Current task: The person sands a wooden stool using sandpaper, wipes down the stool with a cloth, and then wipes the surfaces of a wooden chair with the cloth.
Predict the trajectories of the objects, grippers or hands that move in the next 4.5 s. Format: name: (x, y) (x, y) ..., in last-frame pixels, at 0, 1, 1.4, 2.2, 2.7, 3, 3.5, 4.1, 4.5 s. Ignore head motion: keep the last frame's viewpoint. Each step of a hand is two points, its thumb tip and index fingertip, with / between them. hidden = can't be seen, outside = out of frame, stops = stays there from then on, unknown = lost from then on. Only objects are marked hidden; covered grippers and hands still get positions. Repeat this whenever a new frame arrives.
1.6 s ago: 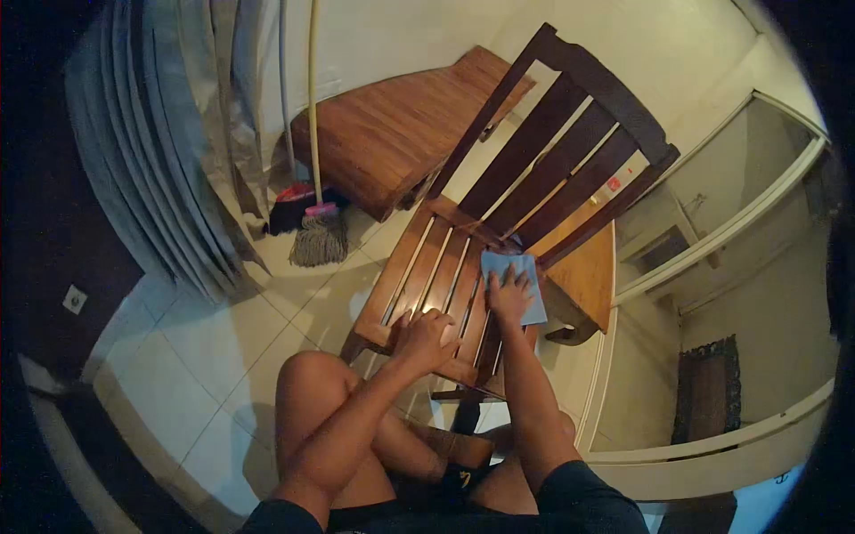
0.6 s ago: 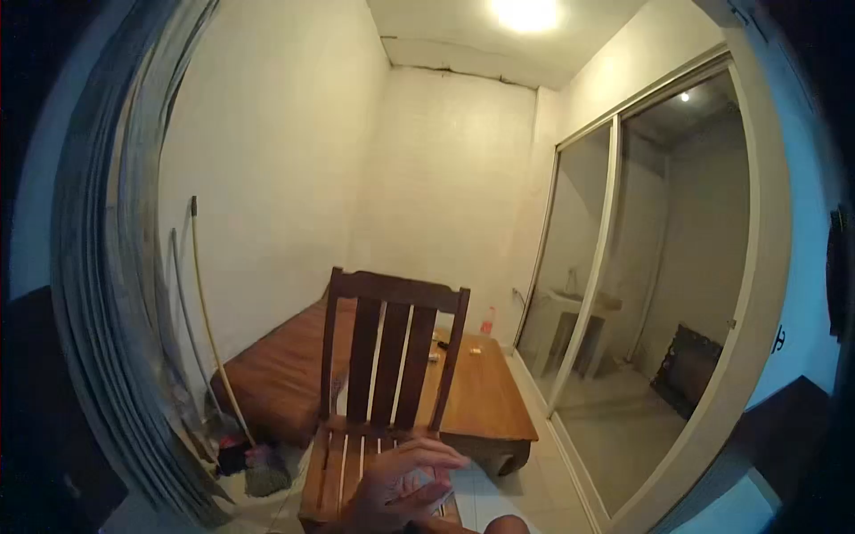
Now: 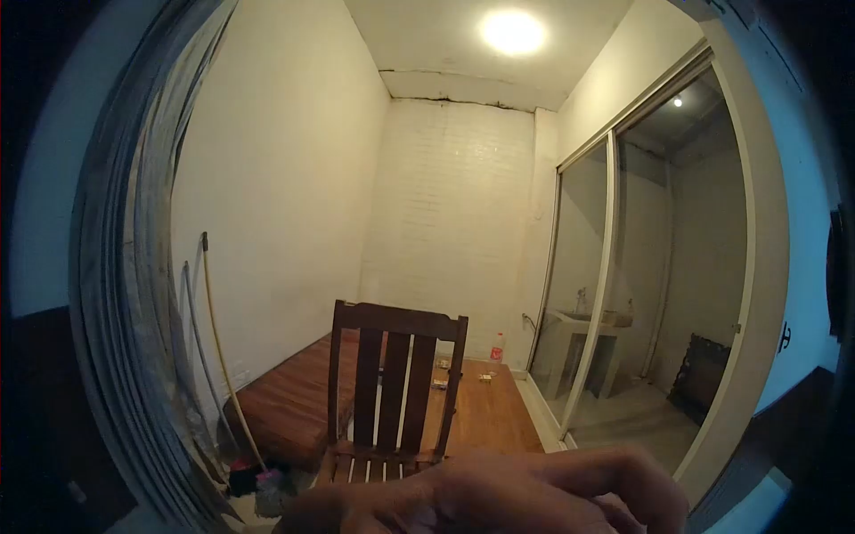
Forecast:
light blue cloth: hidden hidden hidden (407, 505) (417, 469) (416, 463) (417, 458) (399, 467) (344, 456)

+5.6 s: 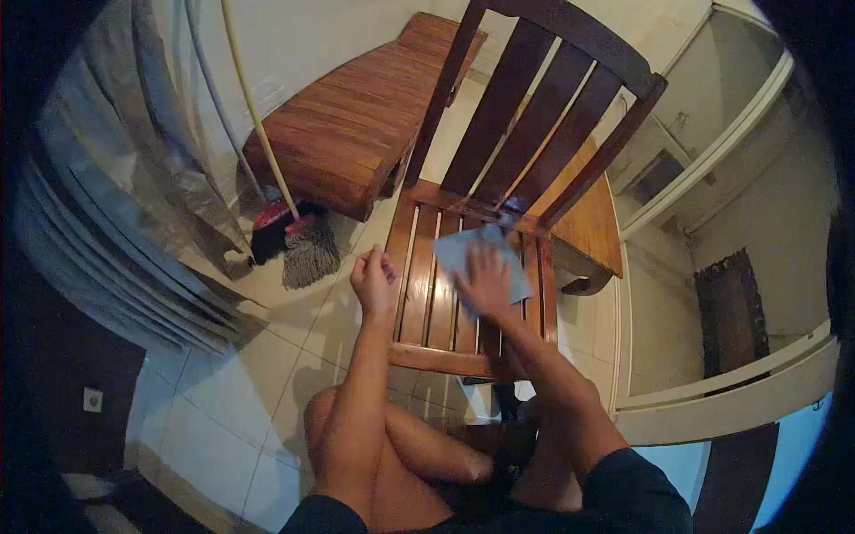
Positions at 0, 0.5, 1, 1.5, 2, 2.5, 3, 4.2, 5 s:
light blue cloth: (482, 270) (433, 295) (546, 259) (472, 302) (459, 273) (447, 237) (447, 223) (410, 278) (472, 233)
left hand: (374, 243)/(378, 254) (376, 244)/(378, 251) (390, 247)/(389, 251) (388, 248)/(387, 251) (371, 245)/(374, 252) (348, 243)/(353, 250) stops
right hand: (453, 274)/(472, 247) (447, 278)/(462, 250) (533, 246)/(537, 229) (453, 317)/(450, 282) (437, 289)/(437, 256) (422, 254)/(425, 219) (410, 229)/(422, 200) (390, 318)/(372, 279) (454, 244)/(451, 217)

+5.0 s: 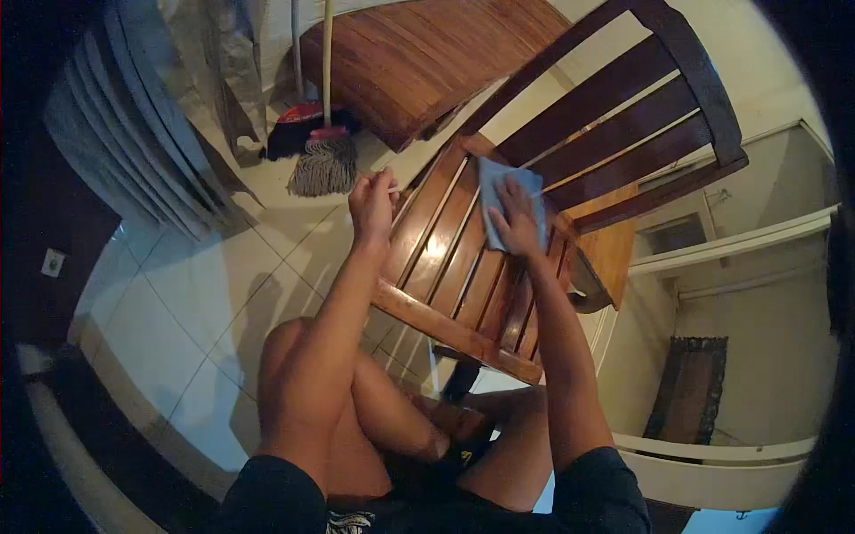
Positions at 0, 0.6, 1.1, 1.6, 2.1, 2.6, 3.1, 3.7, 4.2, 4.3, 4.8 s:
light blue cloth: (512, 207) (488, 250) (545, 263) (547, 274) (548, 286) (429, 253) (499, 334) (424, 305) (506, 350) (489, 345) (422, 303)
left hand: (387, 168)/(387, 177) (390, 170)/(392, 179) (400, 168)/(401, 177) (398, 169)/(399, 178) (402, 169)/(405, 178) (385, 161)/(386, 169) (393, 160)/(395, 171) (380, 159)/(382, 169) (397, 160)/(398, 170) stops
right hand: (490, 210)/(497, 182) (467, 265)/(473, 228) (523, 254)/(547, 235) unknown

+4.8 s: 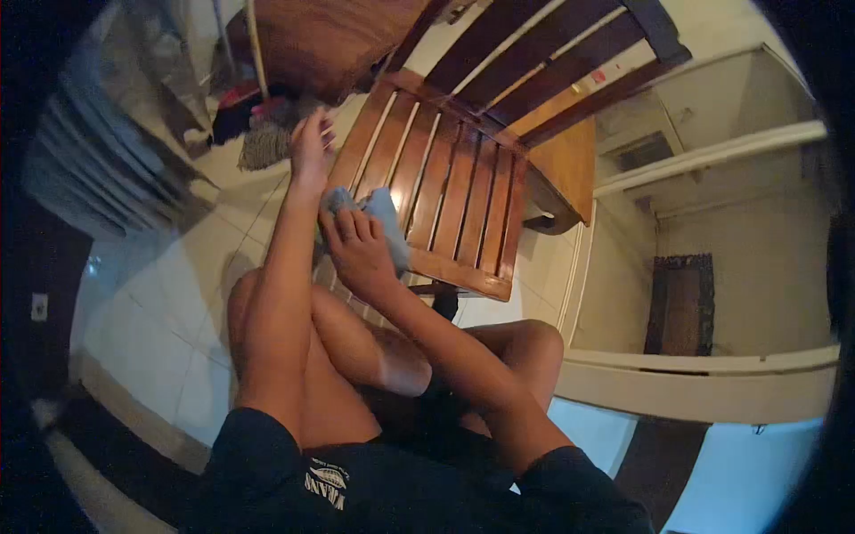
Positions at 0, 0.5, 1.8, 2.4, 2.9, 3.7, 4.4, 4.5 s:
light blue cloth: (365, 230) (483, 276) hidden (502, 175) (504, 171) (501, 192) (491, 241) (489, 250)
left hand: (320, 108)/(324, 116) (341, 121)/(340, 127) (437, 205)/(430, 195) (434, 212)/(429, 198) (433, 210)/(428, 196) (434, 209)/(426, 194) (433, 214)/(429, 202) (436, 215)/(431, 203)
right hand: (334, 245)/(327, 215) (458, 283)/(478, 253) unknown

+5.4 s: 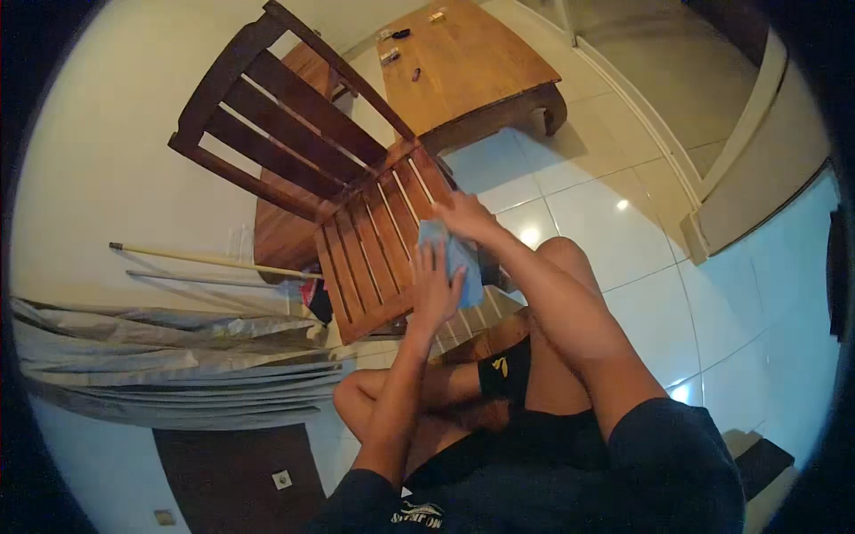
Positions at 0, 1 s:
light blue cloth: (449, 263) (413, 164)
left hand: (459, 266)/(438, 240) (426, 174)/(406, 154)
right hand: (431, 212)/(448, 197) (407, 189)/(427, 169)

